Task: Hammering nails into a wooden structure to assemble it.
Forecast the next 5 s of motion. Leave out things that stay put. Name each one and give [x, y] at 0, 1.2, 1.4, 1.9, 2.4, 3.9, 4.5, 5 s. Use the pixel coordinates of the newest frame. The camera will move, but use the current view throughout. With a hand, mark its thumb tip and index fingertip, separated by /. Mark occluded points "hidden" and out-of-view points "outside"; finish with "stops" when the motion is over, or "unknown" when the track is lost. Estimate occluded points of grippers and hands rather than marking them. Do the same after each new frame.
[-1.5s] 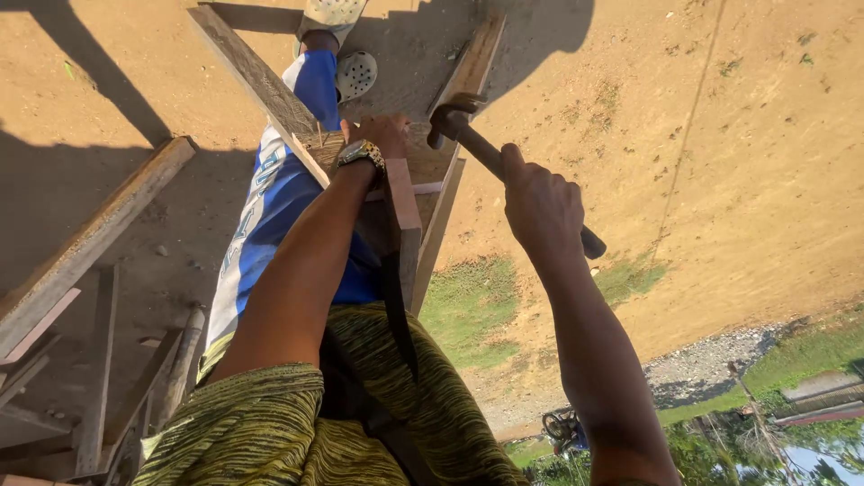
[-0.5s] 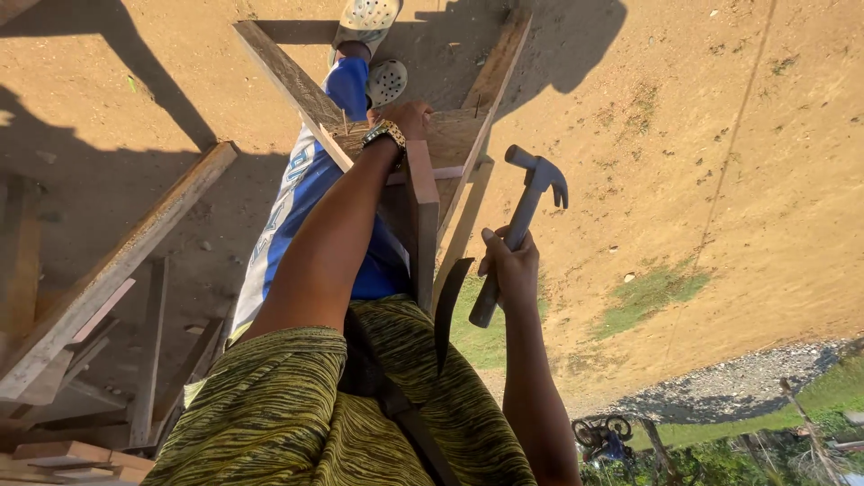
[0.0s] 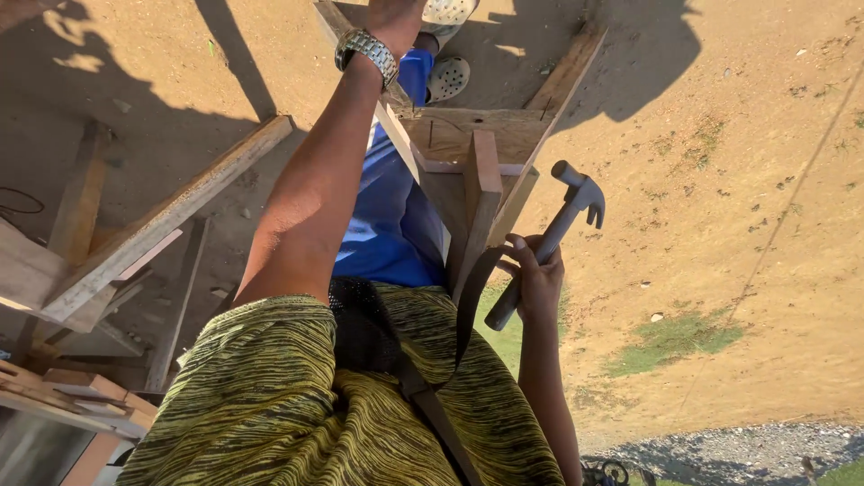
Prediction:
claw hammer: [553, 236] [569, 148] [569, 146] [568, 151] [620, 75] [530, 126] [495, 108] [446, 126]
wooden frame structure: [473, 169] [474, 168] [472, 164] [475, 165] [478, 170] [458, 163] [476, 178] [487, 184]
right hand: [517, 242]/[523, 240] [540, 154]/[544, 152] [537, 151]/[542, 149] [534, 158]/[548, 160] [582, 164]/[648, 81] [492, 185]/[510, 179] [475, 196]/[506, 141] [451, 204]/[477, 136]

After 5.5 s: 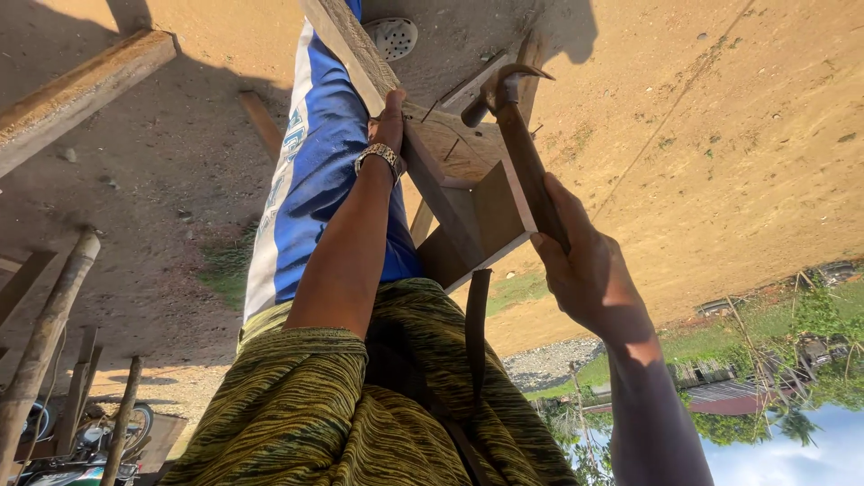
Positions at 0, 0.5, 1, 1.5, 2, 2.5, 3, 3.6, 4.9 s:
claw hammer: [528, 169] [573, 122] [836, 151] [812, 218] [855, 244] [858, 283] outside [811, 280] [492, 208]
wooden frame structure: [459, 186] [461, 180] [459, 186] [459, 173] [459, 179] [457, 185] [454, 183] [454, 169] [454, 180]
right hand: [549, 234]/[565, 173] [576, 224]/[617, 171] [629, 210]/[698, 156] [728, 199]/[805, 170] [847, 198]/[783, 215] outside/[800, 236] [796, 228]/[781, 212] [825, 273]/[776, 270] [501, 271]/[520, 233]

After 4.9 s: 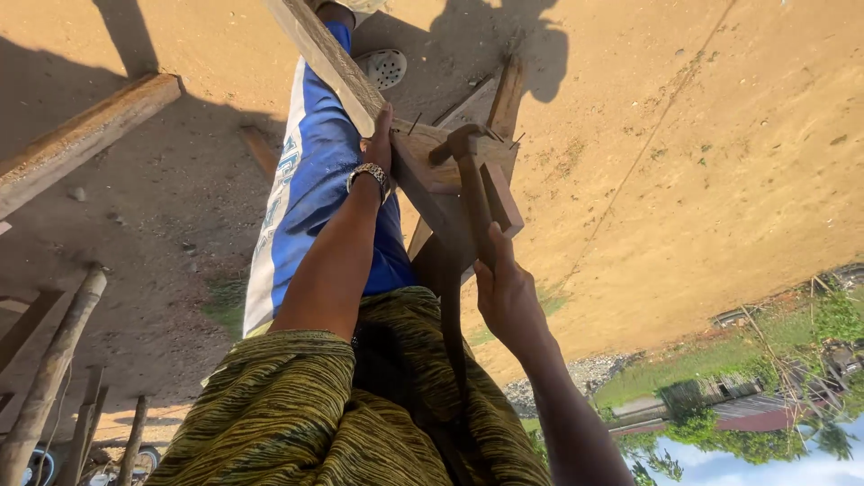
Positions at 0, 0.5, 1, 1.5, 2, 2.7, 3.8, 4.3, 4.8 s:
claw hammer: [474, 203] [483, 174] [501, 152] [486, 117] [471, 105] [482, 98] [456, 130] [444, 149] [498, 97]
wooden frame structure: [443, 189] [438, 180] [437, 178] [437, 180] [434, 184] [433, 182] [424, 181] [417, 183] [428, 185]
left hand: [385, 106]/[382, 131] [366, 94]/[374, 127] [371, 94]/[385, 111] [383, 95]/[378, 124] [382, 102]/[376, 131] [376, 97]/[368, 128] [377, 99]/[373, 126] [376, 108]/[367, 136] [374, 105]/[371, 134]
right hand: [490, 263]/[503, 224] [496, 241]/[518, 203] [498, 220]/[523, 169] [488, 177]/[507, 129] [481, 156]/[494, 114] [499, 156]/[515, 108] [471, 182]/[485, 138] [454, 207]/[464, 172] [488, 192]/[517, 161]

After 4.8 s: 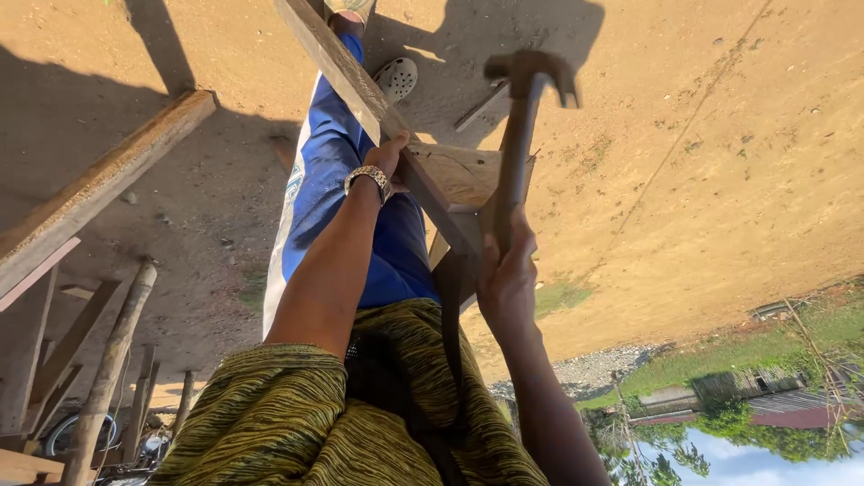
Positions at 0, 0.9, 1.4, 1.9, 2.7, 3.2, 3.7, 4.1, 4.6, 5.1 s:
claw hammer: [514, 155] [592, 123] [521, 132] [490, 152] [572, 141] [609, 185] [630, 211] [649, 194] [600, 172] [854, 144]
wooden frame structure: [452, 203] [458, 214] [457, 198] [456, 193] [458, 201] [447, 199] [506, 241] [522, 212] [486, 192] [482, 188]
left hand: [402, 129]/[400, 152] [409, 139]/[402, 157] [407, 132]/[400, 152] [403, 124]/[396, 143] [406, 132]/[399, 151] [401, 129]/[389, 146] [553, 222]/[545, 193] [546, 265]/[518, 256] stops
right hand: [502, 240]/[529, 216] [543, 222]/[581, 190] [518, 221]/[538, 186] [499, 213]/[512, 178] [515, 226]/[550, 199] [585, 275]/[611, 241] [616, 260]/[636, 237] [642, 249]/[668, 212] [611, 212]/[624, 177] [779, 179]/[862, 157]

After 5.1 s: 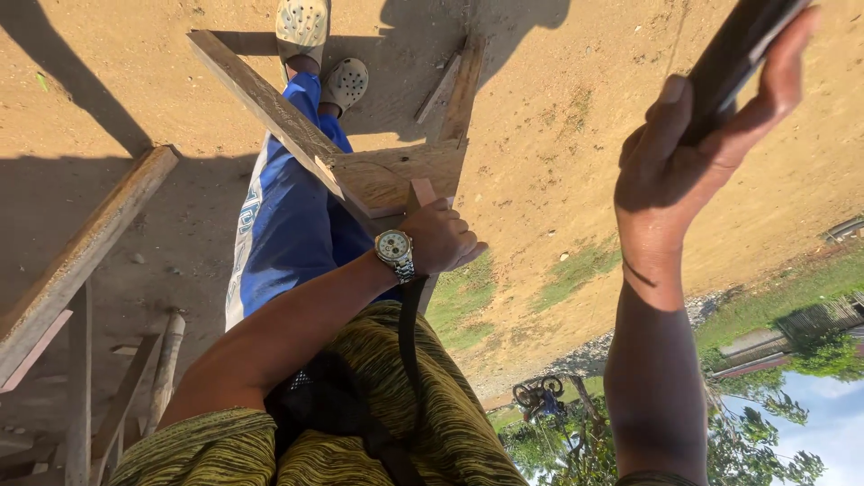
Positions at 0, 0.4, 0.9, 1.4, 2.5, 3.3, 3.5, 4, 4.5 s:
claw hammer: [736, 54] [608, 65] [495, 138] [550, 97] [826, 90] [504, 190] [568, 145] [514, 188] [669, 246]
wooden frame structure: [394, 189] [396, 193] [390, 190] [399, 194] [402, 195] [411, 208] [411, 206] [413, 214] [458, 232]
left hand: [482, 251]/[454, 250] [482, 252]/[454, 252] [478, 243]/[451, 245] [482, 245]/[454, 249] [483, 247]/[455, 253] [483, 262]/[457, 264] [482, 259]/[456, 263] [484, 257]/[459, 262] [468, 240]/[441, 248]
right hand: [670, 115]/[747, 68] [617, 134]/[642, 88] [521, 186]/[529, 145] [557, 175]/[583, 149] [712, 119]/[795, 78] [519, 231]/[533, 198] [576, 204]/[593, 176] [524, 234]/[535, 205] [657, 282]/[641, 263]

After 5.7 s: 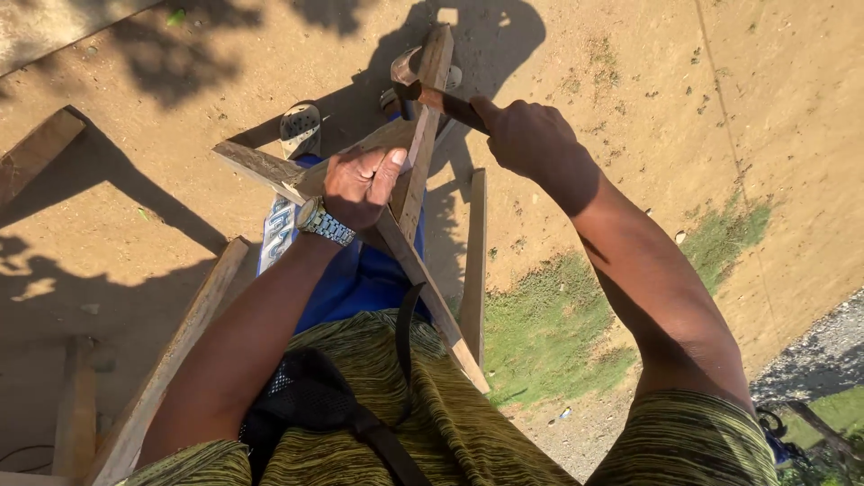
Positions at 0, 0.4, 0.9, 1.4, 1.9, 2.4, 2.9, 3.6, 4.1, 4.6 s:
claw hammer: [456, 108] [486, 5] outside outside outside [504, 180] [511, 286] [465, 316] [461, 306] [457, 299]
wooden frame structure: [402, 189] [390, 188] [386, 184] [383, 187] [385, 182] [395, 202] [414, 233] [427, 265] [432, 274] [432, 266]
left hand: [401, 154]/[388, 176] [393, 149]/[390, 179] [396, 151]/[402, 166] [388, 151]/[393, 164] [388, 143]/[390, 163] [383, 139]/[376, 167] [369, 190]/[358, 142] [358, 157]/[330, 139] [373, 168]/[314, 115] [368, 195]/[377, 186]
right hand: [492, 134]/[481, 94] [489, 36]/outside outside outside [473, 37]/outside [483, 233]/[503, 219] [485, 305]/[495, 306] [447, 334]/[468, 308] [440, 337]/[462, 314] [444, 329]/[461, 324]

